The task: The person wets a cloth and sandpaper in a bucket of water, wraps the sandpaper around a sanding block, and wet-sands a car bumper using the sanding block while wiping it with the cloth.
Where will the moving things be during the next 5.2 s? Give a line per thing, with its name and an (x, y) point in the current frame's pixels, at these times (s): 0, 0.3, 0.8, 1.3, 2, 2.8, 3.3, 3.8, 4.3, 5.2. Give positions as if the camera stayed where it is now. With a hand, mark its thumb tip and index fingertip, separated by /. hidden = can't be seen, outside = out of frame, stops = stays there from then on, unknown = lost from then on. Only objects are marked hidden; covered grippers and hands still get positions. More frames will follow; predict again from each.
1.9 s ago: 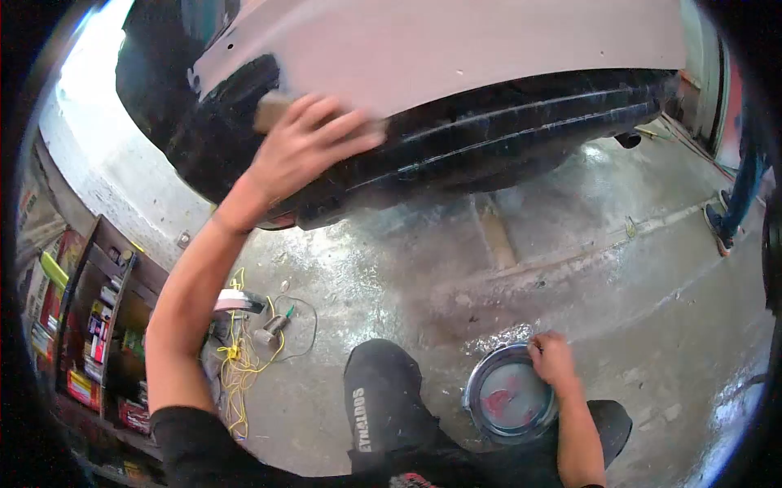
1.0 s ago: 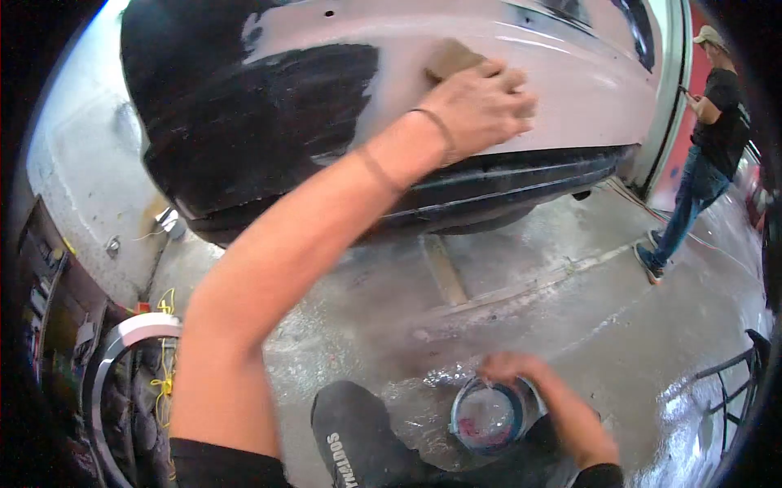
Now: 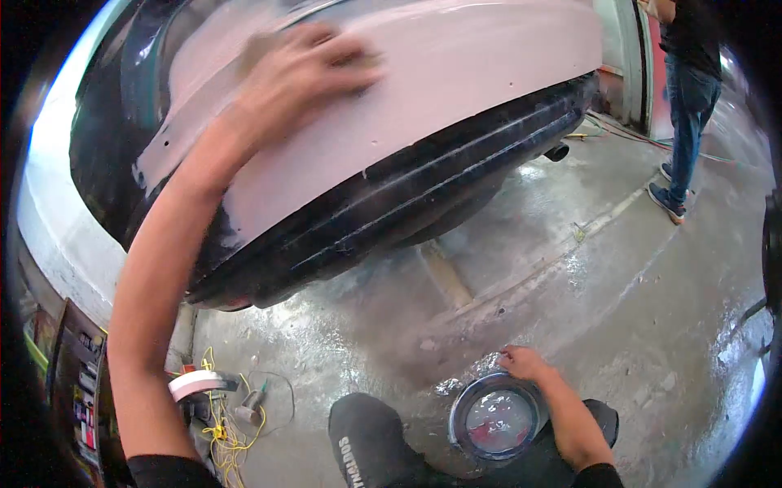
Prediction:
sanding block wrapped in sandpaper: (266, 54) (347, 16) (466, 2) (498, 42) (413, 139) (473, 377) (499, 357) (214, 193) (205, 158) (244, 230)
left hand: (332, 84)/(375, 71) (415, 58)/(441, 54) (510, 42)/(527, 41) (535, 87)/(549, 84) (488, 157)/(500, 136) (458, 359)/(470, 337) (448, 409)/(444, 408) (375, 411)/(370, 405) (130, 218)/(114, 196) (195, 222)/(182, 173)
right hand: (500, 361)/(503, 353) (508, 358)/(509, 347) (503, 365)/(501, 356) (513, 362)/(512, 353) (488, 339)/(486, 329) (486, 366)/(462, 367) (500, 348)/(512, 334) (226, 207)/(207, 181) (228, 173)/(199, 148) (255, 238)/(234, 226)

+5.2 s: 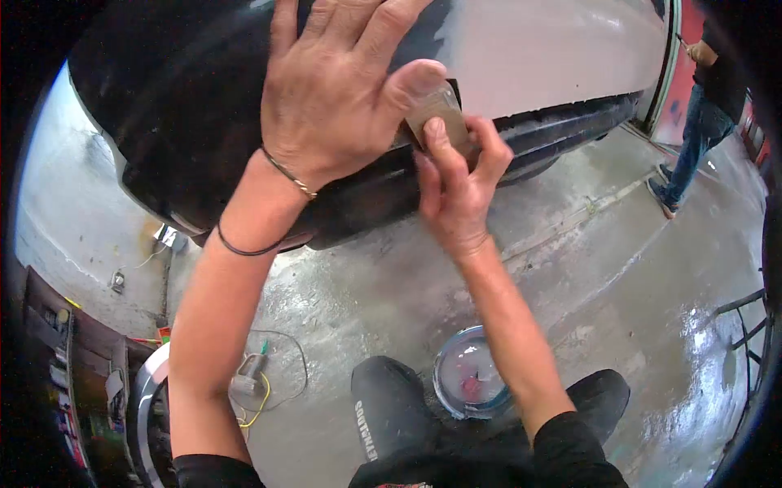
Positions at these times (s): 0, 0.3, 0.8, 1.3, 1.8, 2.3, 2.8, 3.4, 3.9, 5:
sanding block wrapped in sandpaper: (440, 122) (487, 64) (409, 100) (489, 47) (549, 10) (598, 22) (613, 25) (633, 28) (638, 56) (643, 91)
left hand: (436, 72)/outside (325, 16)/outside (319, 37)/outside (312, 30)/outside (331, 21)/outside outside outside outside outside (420, 4)/outside
right hand: (437, 139)/(440, 110) (450, 100)/(472, 75) (412, 123)/(432, 92) (487, 80)/(514, 47) (566, 47)/(584, 14) (595, 50)/(616, 26) (619, 50)/(633, 32) (634, 49)/(644, 30) (632, 74)/(640, 62) (623, 88)/(634, 83)

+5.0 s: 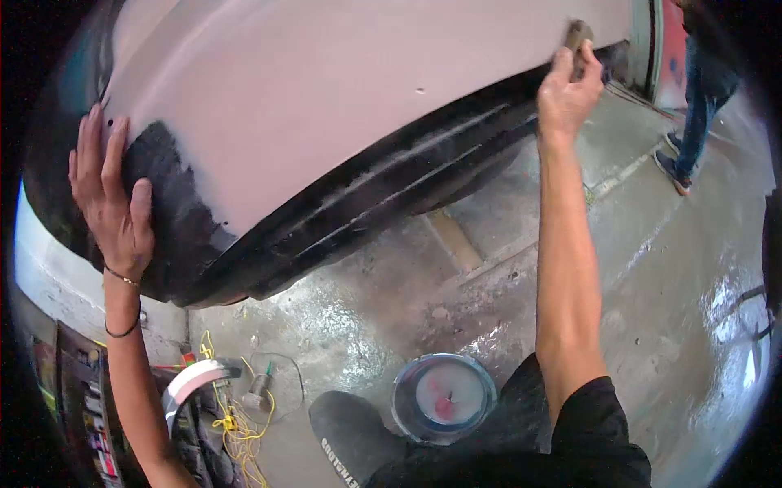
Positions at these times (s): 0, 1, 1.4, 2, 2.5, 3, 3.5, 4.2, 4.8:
sanding block wrapped in sandpaper: (577, 46) (204, 142) (147, 109) outside outside outside (578, 22) (326, 148) (224, 175)
left hand: (141, 174)/(122, 111) (100, 222)/(88, 183) (98, 224)/(85, 186) (101, 200)/(82, 148) (104, 191)/(80, 143) (107, 185)/(76, 142) (113, 181)/(81, 142) (119, 182)/(83, 148) (107, 217)/(87, 183)
right hand: (542, 52)/(562, 39) (231, 188)/(194, 165) (186, 156)/(143, 136) outside outside outside (544, 26)/(564, 11) (340, 165)/(348, 125) (244, 203)/(209, 184)

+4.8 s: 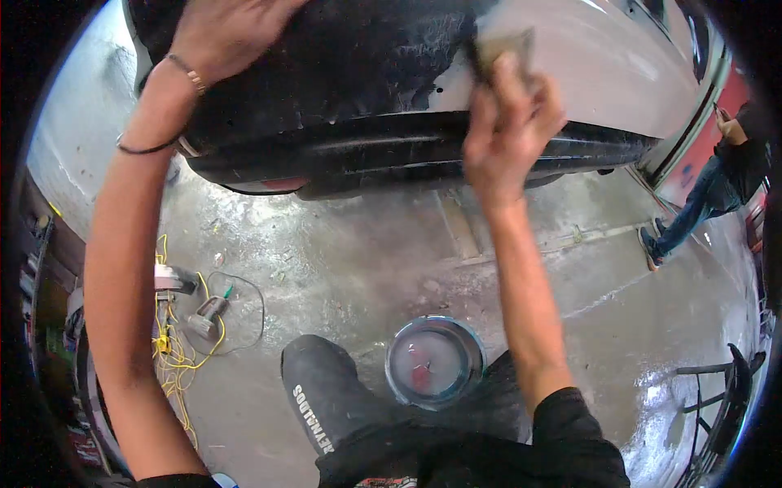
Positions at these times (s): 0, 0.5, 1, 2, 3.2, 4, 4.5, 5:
sanding block wrapped in sandpaper: (506, 63) outside outside (526, 28) (429, 16) (690, 102) (696, 97) (675, 131)
right hand: (480, 92)/(497, 58) (480, 13)/outside (461, 14)/outside (537, 68)/(556, 30) (431, 57)/(437, 18) (673, 97)/(687, 91) (681, 97)/(694, 92) (661, 127)/(673, 127)

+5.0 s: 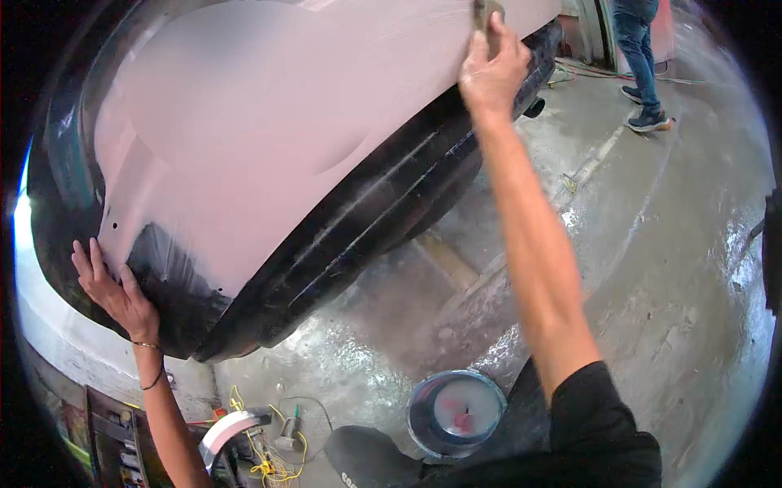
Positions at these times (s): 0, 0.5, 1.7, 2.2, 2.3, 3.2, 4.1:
sanding block wrapped in sandpaper: (487, 22) (503, 38) (257, 249) (213, 279) (238, 158) (185, 164) (190, 132)
left hand: (120, 264)/(89, 236) (119, 263)/(90, 236) (118, 268)/(88, 245) (114, 273)/(88, 246) (115, 275)/(89, 246) (117, 272)/(88, 244) (124, 289)/(97, 263)
right hand: (467, 40)/(483, 20) (477, 52)/(493, 37) (277, 249)/(239, 246) (245, 273)/(206, 274) (280, 173)/(239, 155) (231, 158)/(189, 128) (209, 166)/(185, 128)

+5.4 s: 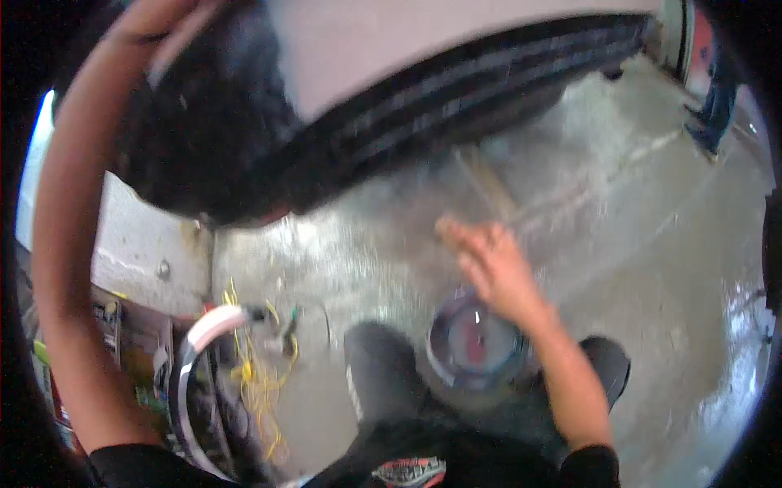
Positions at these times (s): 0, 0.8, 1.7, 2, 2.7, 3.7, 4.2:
sanding block wrapped in sandpaper: (458, 237) (492, 323) (570, 344) (581, 337) (501, 295) (494, 235) outside
pink cloth: (473, 348) (476, 349) (552, 310) (523, 326) hidden hidden hidden
left hand: outside (475, 346)/(475, 341) (544, 307)/(548, 304) (559, 329)/(562, 312) (485, 272)/(503, 263) (496, 245)/(499, 216) outside
right hand: (466, 263)/(456, 233) (493, 328)/(499, 314) (566, 318)/(563, 315) (579, 338)/(586, 337) (525, 297)/(516, 301) (540, 242)/(543, 242) (534, 271)/(531, 268)

